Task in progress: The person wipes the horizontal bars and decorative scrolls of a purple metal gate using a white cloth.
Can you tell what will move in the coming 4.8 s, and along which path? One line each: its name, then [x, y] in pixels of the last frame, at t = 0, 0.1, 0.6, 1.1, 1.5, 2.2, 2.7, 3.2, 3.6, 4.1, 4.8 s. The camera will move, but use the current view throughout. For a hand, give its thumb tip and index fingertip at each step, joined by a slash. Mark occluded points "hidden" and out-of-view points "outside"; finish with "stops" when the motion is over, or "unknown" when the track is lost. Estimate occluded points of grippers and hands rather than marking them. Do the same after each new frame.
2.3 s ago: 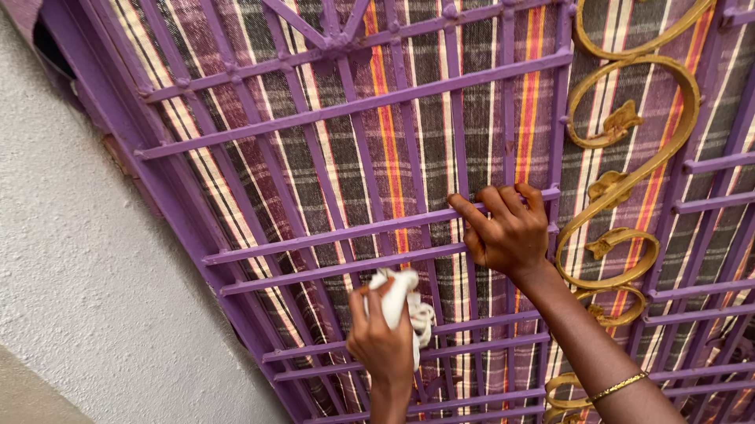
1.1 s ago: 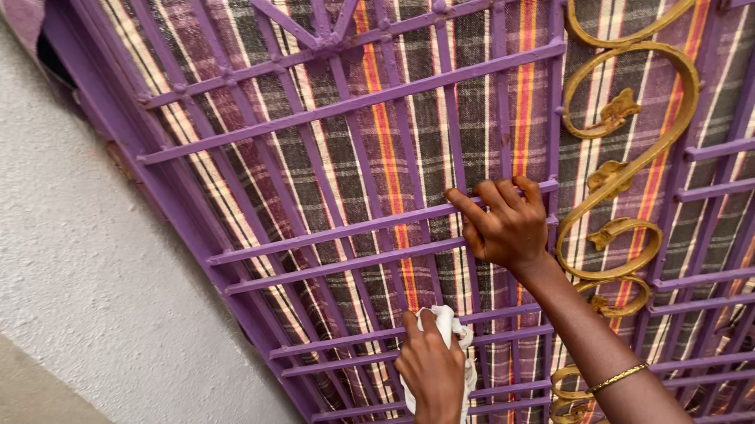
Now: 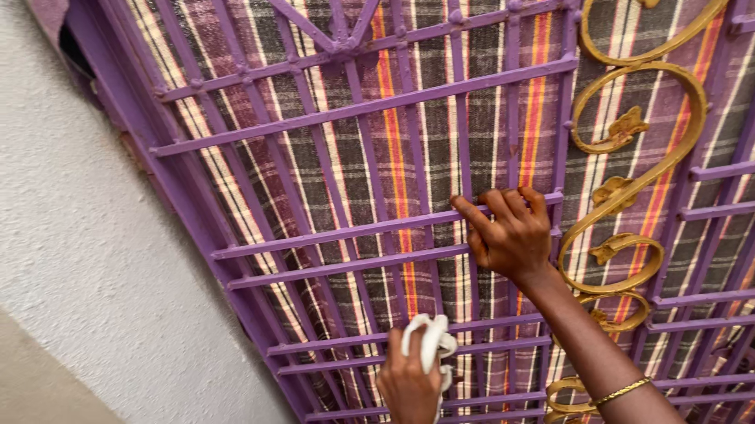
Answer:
white cloth: [432, 345] [413, 347] [328, 368] [299, 378] [361, 366] [330, 319] [332, 336] [330, 323] [337, 348] [361, 366] [372, 315]
left hand: [426, 356]/[420, 330] [412, 354]/[401, 332] [320, 354]/[303, 353] [288, 359]/[272, 361] [354, 350]/[336, 352] [330, 308]/[321, 305] [336, 324]/[308, 316] [329, 286]/[310, 292] [334, 306]/[312, 305] [353, 342]/[337, 344] [371, 290]/[349, 285]

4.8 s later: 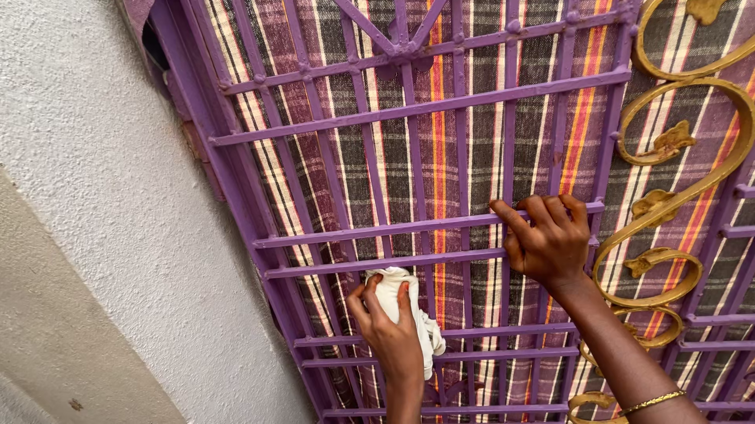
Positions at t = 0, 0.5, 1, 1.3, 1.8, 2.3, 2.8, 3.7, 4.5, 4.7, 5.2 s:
white cloth: [403, 311] [411, 331] [410, 356] [408, 334] [405, 330] [404, 350] [413, 366] [452, 377] [474, 362] [443, 366] [402, 366]
left hand: [404, 286]/[382, 279] [402, 298]/[383, 299] [405, 329]/[383, 326] [401, 300]/[384, 300] [399, 295]/[375, 288] [404, 315]/[384, 311] [405, 333]/[390, 326] [473, 355]/[471, 335] [497, 351]/[491, 335] [459, 352]/[453, 332] [411, 356]/[408, 335]

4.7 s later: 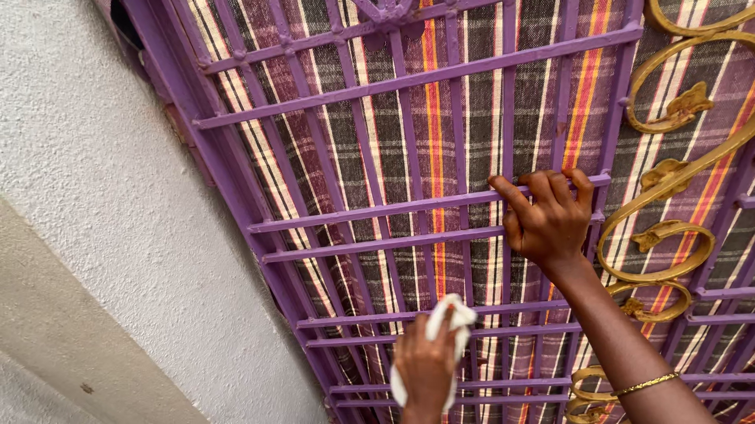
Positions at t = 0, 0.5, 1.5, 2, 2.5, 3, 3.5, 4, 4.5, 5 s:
white cloth: [439, 344] [398, 344] [457, 358] [465, 357] [490, 350] [508, 350] [504, 355] [431, 359] [370, 365] [376, 367]
left hand: [454, 331]/[449, 311] [407, 334]/[403, 314] [470, 378]/[444, 336] [479, 380]/[461, 335] [507, 375]/[486, 324] [518, 371]/[513, 319] [487, 380]/[507, 329] [417, 383]/[426, 330] [368, 386]/[360, 335] [380, 381]/[349, 338]
right hand: [518, 200]/[499, 176] [517, 199]/[497, 178] [503, 207]/[496, 180] [490, 271]/[487, 240] [488, 263]/[485, 238] [490, 262]/[486, 238] stops

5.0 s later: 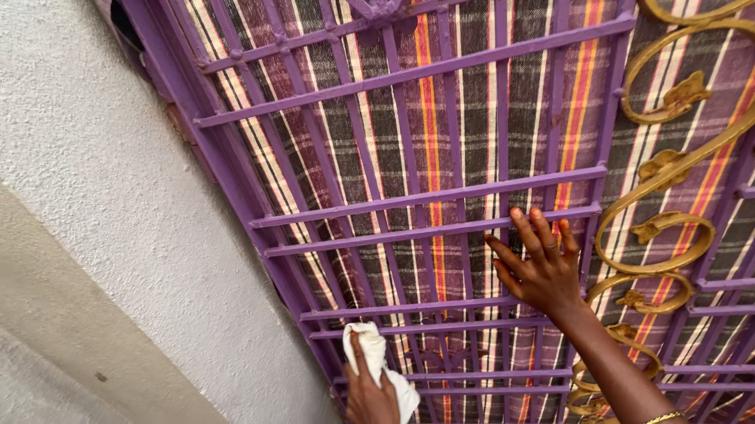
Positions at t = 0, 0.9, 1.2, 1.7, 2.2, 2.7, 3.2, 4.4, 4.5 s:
white cloth: [376, 363] [482, 381] [520, 357] [559, 225] [534, 286] [449, 295] [551, 294] [510, 307] [496, 307]
left hand: [381, 376]/[349, 335] [488, 383]/[468, 347] [551, 384]/[531, 343] [424, 291]/[414, 267] [404, 287]/[401, 285] [401, 285]/[400, 284] [402, 285]/[401, 283] [402, 273]/[401, 273] [401, 273]/[401, 274]
right hand: [493, 259]/[488, 236] [492, 288]/[487, 259] [516, 372]/[521, 334] [557, 247]/[557, 208] [514, 312]/[516, 291] [433, 324]/[426, 301] [528, 310]/[537, 296] [500, 321]/[501, 303] [484, 323]/[485, 304]

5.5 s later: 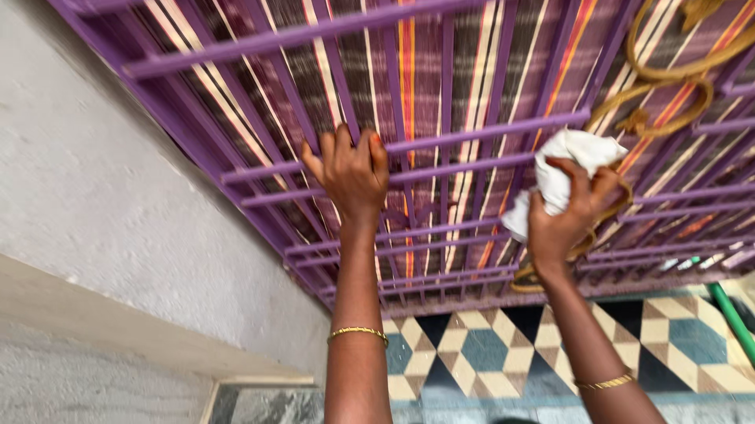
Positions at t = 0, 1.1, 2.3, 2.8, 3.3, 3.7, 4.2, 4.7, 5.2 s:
white cloth: [564, 172] [539, 221] [527, 247] [536, 221] [553, 246] [474, 218] [507, 212] [527, 213] [481, 214]
left hand: [372, 136]/[370, 139] [373, 201]/[373, 177] [374, 206]/[374, 181] stops
right hand: [535, 193]/[551, 165] [521, 237]/[527, 214] [509, 263]/[510, 240] [512, 233]/[517, 207] [531, 266]/[541, 234] [444, 247]/[448, 209] [480, 243]/[475, 208] [490, 235]/[504, 194] [457, 244]/[451, 206]

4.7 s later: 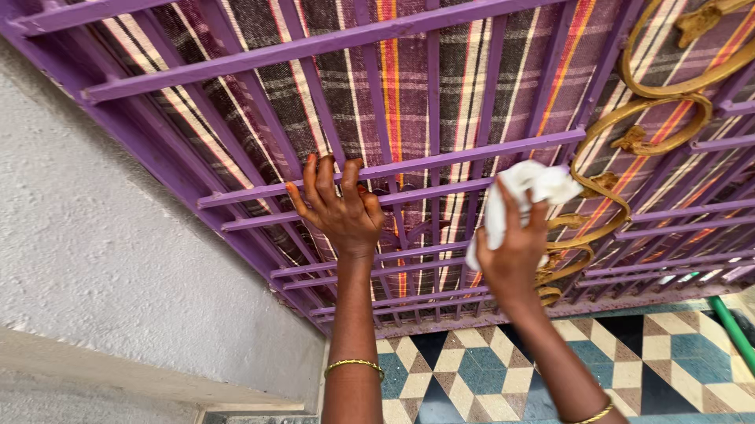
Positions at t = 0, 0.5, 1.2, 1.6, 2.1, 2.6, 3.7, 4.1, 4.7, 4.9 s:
white cloth: [521, 200] [471, 201] [528, 163] [526, 161] [503, 170] [471, 165] [507, 162] [508, 167] [444, 177] [499, 169]
right hand: [480, 223]/[497, 179] [444, 232]/[438, 192] [494, 205]/[506, 149] [490, 181]/[494, 145] [469, 197]/[471, 168] [442, 191]/[444, 151] [500, 199]/[494, 160] [502, 202]/[491, 156] [433, 206]/[412, 170] [485, 200]/[471, 161]

